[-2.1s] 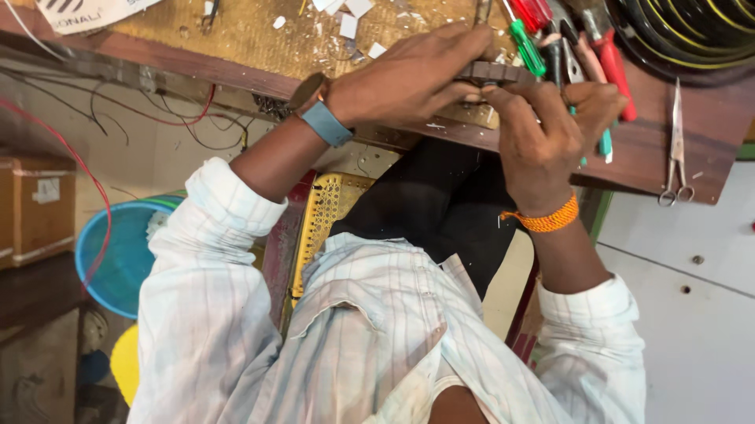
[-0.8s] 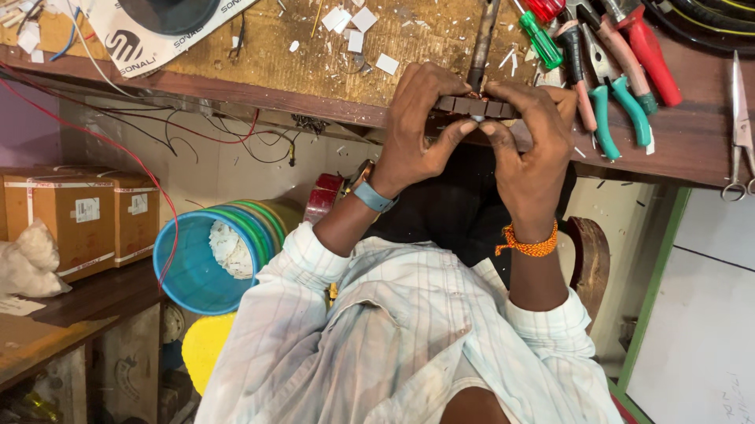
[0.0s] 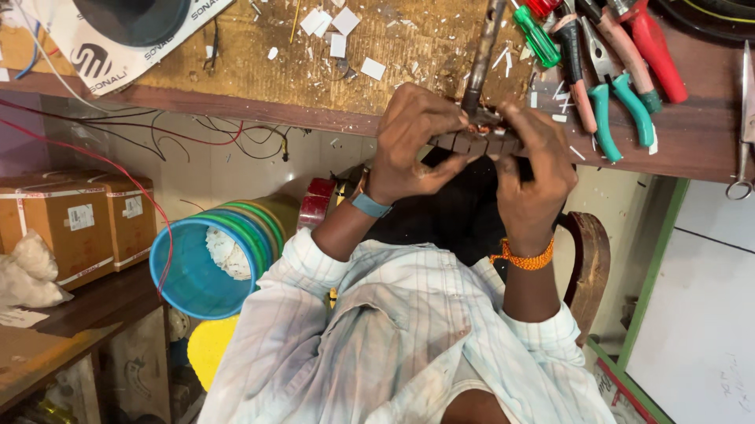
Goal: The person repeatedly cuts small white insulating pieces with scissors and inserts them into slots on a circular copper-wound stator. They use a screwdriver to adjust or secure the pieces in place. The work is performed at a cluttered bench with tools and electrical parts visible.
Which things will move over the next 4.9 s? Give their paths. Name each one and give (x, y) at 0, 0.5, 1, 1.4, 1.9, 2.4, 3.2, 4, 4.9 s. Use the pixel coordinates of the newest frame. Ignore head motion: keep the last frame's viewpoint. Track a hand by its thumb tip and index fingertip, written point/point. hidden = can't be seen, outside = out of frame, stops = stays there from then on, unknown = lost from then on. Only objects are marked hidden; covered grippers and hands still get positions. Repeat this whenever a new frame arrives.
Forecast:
copper-wound stator with shaft: (474, 135) (463, 131) (459, 78) (470, 81) (455, 89) (453, 94) (471, 130) (477, 138) (482, 107)
green-handled screwdriver: (531, 31) (531, 31) (533, 29) (588, 73) (576, 118) (534, 105) (561, 198) (559, 205) (663, 99)
left hand: (474, 152)/(459, 121) (459, 151)/(445, 125) (442, 101)/(442, 64) (446, 101)/(452, 64) (454, 109)/(449, 75) (467, 116)/(455, 69) (472, 146)/(477, 87) (472, 170)/(488, 137) (460, 112)/(438, 45)
right hand: (504, 150)/(512, 108) (493, 154)/(509, 113) (557, 58)/(566, 19) (587, 77)/(600, 63) (553, 126)/(720, 96) (506, 119)/(589, 63) (533, 188)/(593, 176) (535, 179)/(578, 183) (667, 101)/(702, 66)

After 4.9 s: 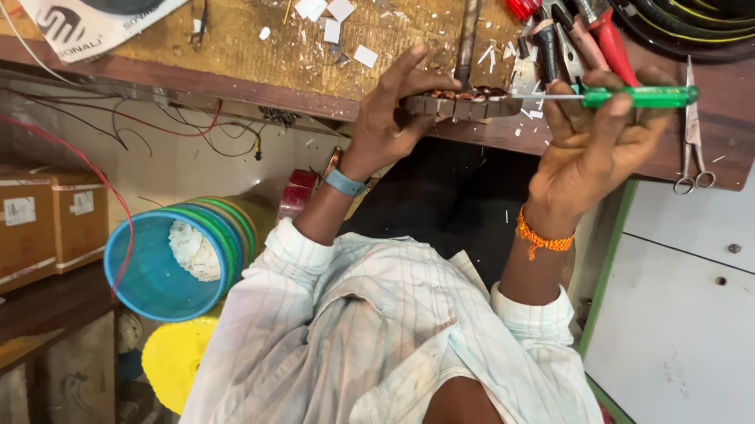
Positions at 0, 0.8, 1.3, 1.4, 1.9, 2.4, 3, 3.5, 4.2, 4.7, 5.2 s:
copper-wound stator with shaft: (461, 104) (454, 99) (453, 90) (464, 92) (474, 102) (473, 51) (459, 58) (460, 75) (455, 70) (446, 67) (443, 68)
green-handled screwdriver: (613, 98) (562, 107) (534, 107) (531, 102) (559, 147) (565, 215) (568, 196) (543, 139) (524, 124) (546, 140) (545, 118)
left hand: (440, 111)/(423, 44) (450, 110)/(432, 41) (460, 81)/(491, 19) (469, 117)/(493, 39) (459, 121)/(491, 90) (457, 72)/(481, 26) (438, 81)/(458, 39) (452, 102)/(462, 49) (451, 86)/(465, 45) (435, 93)/(444, 50) (427, 86)/(432, 58)
right hand: (618, 93)/(643, 67) (557, 110)/(593, 89) (546, 116)/(545, 87) (540, 109)/(534, 80) (568, 149)/(565, 124) (554, 209)/(555, 189) (543, 184)/(562, 170) (512, 121)/(540, 104) (494, 107)/(508, 99) (506, 123)/(523, 112) (513, 110)/(530, 94)

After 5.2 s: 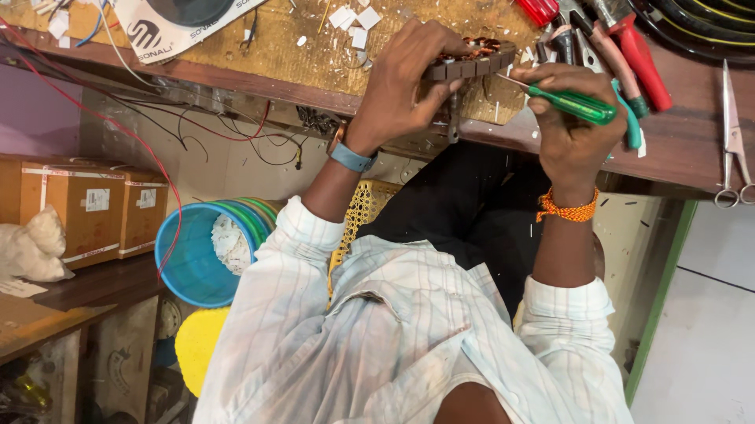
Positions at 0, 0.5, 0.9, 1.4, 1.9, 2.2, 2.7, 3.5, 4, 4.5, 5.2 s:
copper-wound stator with shaft: (468, 64) (470, 69) (471, 70) (477, 72) (472, 69) (473, 73) (471, 80) (472, 62) (481, 50) stops
green-handled screwdriver: (557, 100) (534, 103) (538, 91) (525, 124) (648, 45) (510, 2) stops
small white insulating piece: hidden hidden hidden hidden hidden hidden hidden hidden hidden (348, 38) (348, 20)
left hand: (452, 79)/(458, 53) (445, 86)/(459, 52) (473, 98)/(476, 50) (455, 88)/(482, 51) (465, 98)/(471, 47) (450, 91)/(460, 55) (449, 98)/(456, 60) (358, 37)/(347, 30) (366, 42)/(352, 32) (360, 38)/(352, 30) (355, 23)/(353, 17)
right hand: (532, 100)/(550, 86) (502, 97)/(517, 85) (503, 86)/(520, 78) (495, 112)/(510, 105) (578, 65)/(595, 44) (549, 30)/(557, 8) (482, 95)/(470, 35) (468, 87)/(493, 33) (590, 108)/(593, 66) (735, 169)/outside (738, 199)/outside

